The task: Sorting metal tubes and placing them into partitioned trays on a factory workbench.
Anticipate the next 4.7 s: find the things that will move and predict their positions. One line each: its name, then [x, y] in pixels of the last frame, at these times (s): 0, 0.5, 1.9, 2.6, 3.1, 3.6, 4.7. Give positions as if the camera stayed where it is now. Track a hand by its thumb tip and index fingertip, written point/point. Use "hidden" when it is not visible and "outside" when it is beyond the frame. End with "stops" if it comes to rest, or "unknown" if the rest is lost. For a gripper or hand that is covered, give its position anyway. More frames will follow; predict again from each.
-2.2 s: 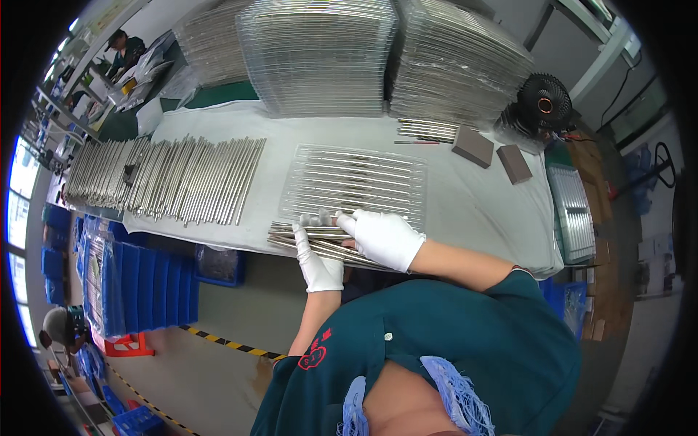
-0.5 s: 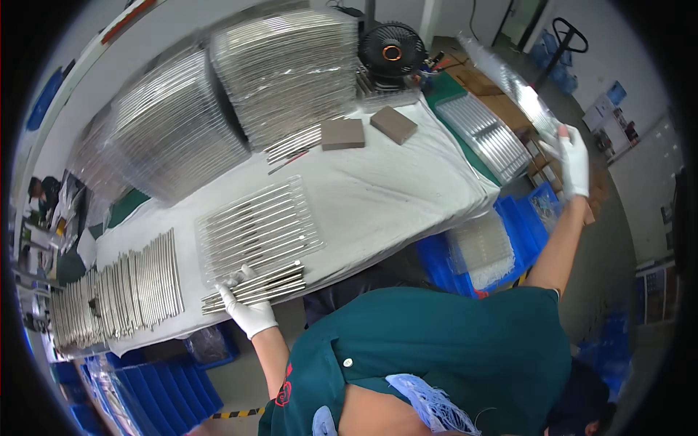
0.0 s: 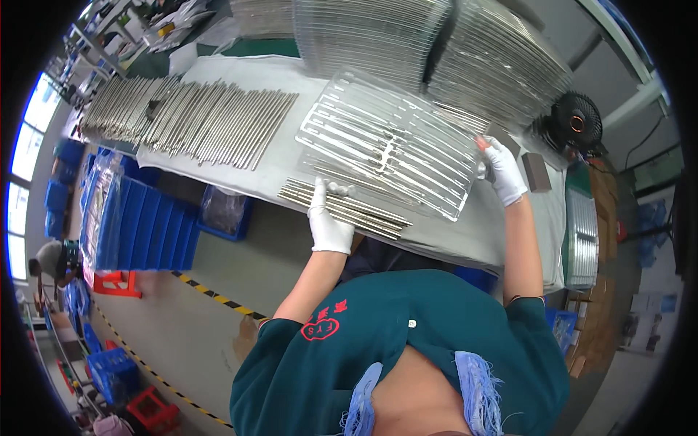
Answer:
clear partitioned plastic tray: [389, 144] [371, 151] [374, 158] stops
handful of metal tubes: hidden hidden [373, 150] [368, 151] [368, 154] [366, 160] [374, 172]
left hand: [317, 179]/[327, 186] [323, 182]/[331, 192] [327, 185]/[340, 186] stops
right hand: [484, 139]/[477, 140] [389, 179]/[389, 156] [407, 179]/[415, 166] [403, 174]/[407, 160] [404, 165]/[409, 152] [404, 168]/[409, 157] [373, 225]/[380, 233]

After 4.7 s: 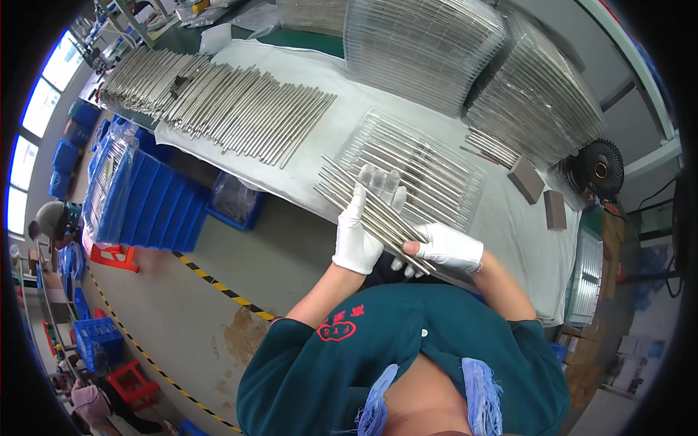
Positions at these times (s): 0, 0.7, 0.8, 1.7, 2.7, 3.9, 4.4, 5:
clear partitioned plastic tray: [587, 277] [587, 277] [587, 277] [587, 277] [587, 279] [588, 279] [628, 275] [436, 148]
bundle of metal tubes: [374, 215] [415, 146] [413, 146] [414, 141] [425, 157] [425, 157] [425, 157] hidden
left hand: [356, 186]/[370, 170] [351, 187]/[374, 186] [352, 187]/[375, 187] [351, 188]/[373, 187] [339, 182]/[356, 180] [338, 182]/[356, 180] [340, 184]/[358, 181] [341, 192]/[361, 212]
right hand: [404, 244]/[406, 251] [449, 172]/[458, 174] [449, 170]/[455, 168] [457, 156]/[460, 147] [566, 323]/[570, 325] [579, 320]/[577, 321] [622, 320]/[624, 315] [525, 171]/[516, 172]

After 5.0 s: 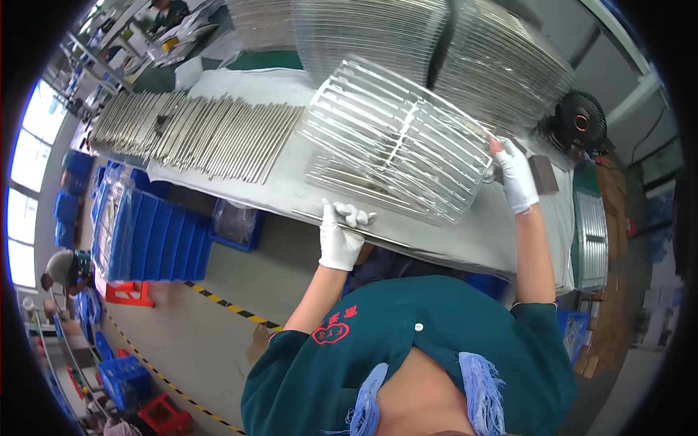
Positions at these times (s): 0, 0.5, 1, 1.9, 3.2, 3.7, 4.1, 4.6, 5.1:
clear plastic tray of tubes: [365, 187] [365, 187] [365, 187] [365, 187] [365, 187] [386, 180] [380, 175] [367, 162] [228, 106]
clear partitioned plastic tray: [397, 137] [385, 166] [385, 166] [385, 166] [385, 166] [386, 156] [383, 160] [371, 152] [229, 103]
single metal tube: [349, 228] [350, 231] [345, 212] hidden hidden hidden hidden hidden hidden
left hand: [321, 198]/[341, 213] [324, 201]/[345, 214] [344, 196]/[356, 182] [344, 193]/[312, 166] [304, 156]/[302, 155] [312, 152]/[309, 153] [329, 185]/[360, 188] [323, 163]/[336, 151] [197, 117]/[205, 107]
right hand: [496, 141]/[490, 144] [463, 145]/[469, 143] [404, 222]/[403, 223] [483, 194]/[496, 170] [465, 205]/[457, 192] [453, 163]/[453, 177] [451, 182]/[443, 176] [422, 201]/[416, 179] [376, 203]/[371, 183]

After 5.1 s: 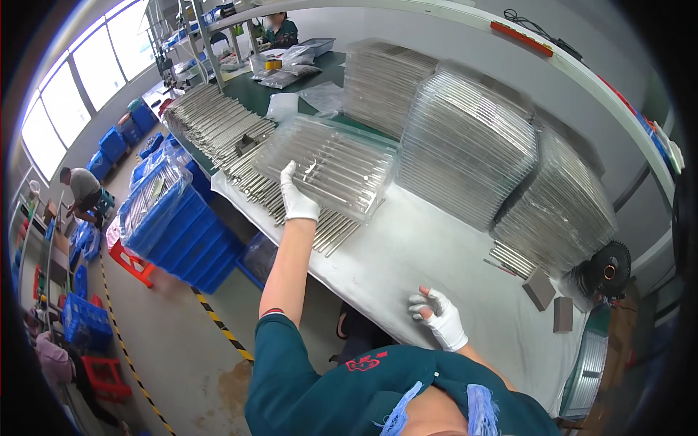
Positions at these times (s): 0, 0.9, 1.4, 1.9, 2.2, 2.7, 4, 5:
clear plastic tray of tubes: [325, 169] [365, 148] stops
clear partitioned plastic tray: [325, 165] [365, 144] stops
brown sanding block: [539, 289] [539, 289] [539, 289] [539, 289] [539, 289] [539, 289] [548, 275] [548, 285]
left hand: [292, 163]/[301, 157] [346, 135]/[344, 142] [389, 162]/[380, 145] [391, 179]/[384, 158] [390, 198]/[383, 171] [371, 366]/[368, 348] [375, 335]/[379, 322] [393, 279]/[398, 259]
right hand: [421, 311]/[421, 290] [433, 310]/[427, 305] [432, 309]/[425, 304] [430, 309]/[423, 304] [423, 307]/[417, 301] [484, 320]/[492, 305] [544, 295]/[560, 271] [471, 294]/[478, 278]

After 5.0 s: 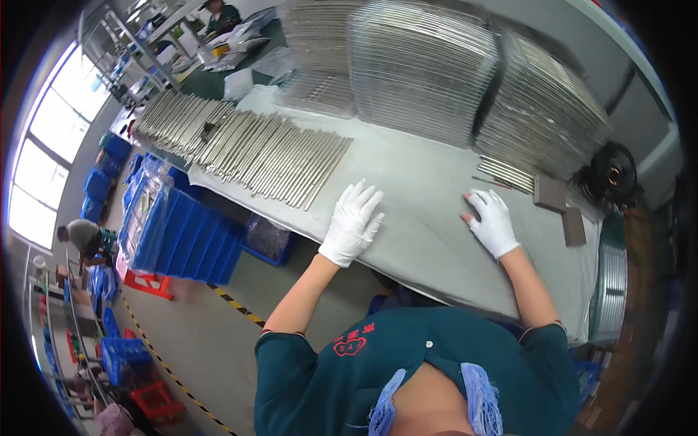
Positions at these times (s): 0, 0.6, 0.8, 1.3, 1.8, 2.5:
left hand: [380, 214]/[379, 192] [376, 198]/[373, 189] [381, 197]/[378, 191] [391, 207]/[388, 210] [358, 259]/[368, 259] [199, 131]/[192, 127]
right hand: [469, 215]/[473, 197] [551, 218]/[571, 200] [573, 232]/[592, 220] [447, 210]/[458, 177] [336, 186]/[342, 160] [323, 169]/[333, 160]

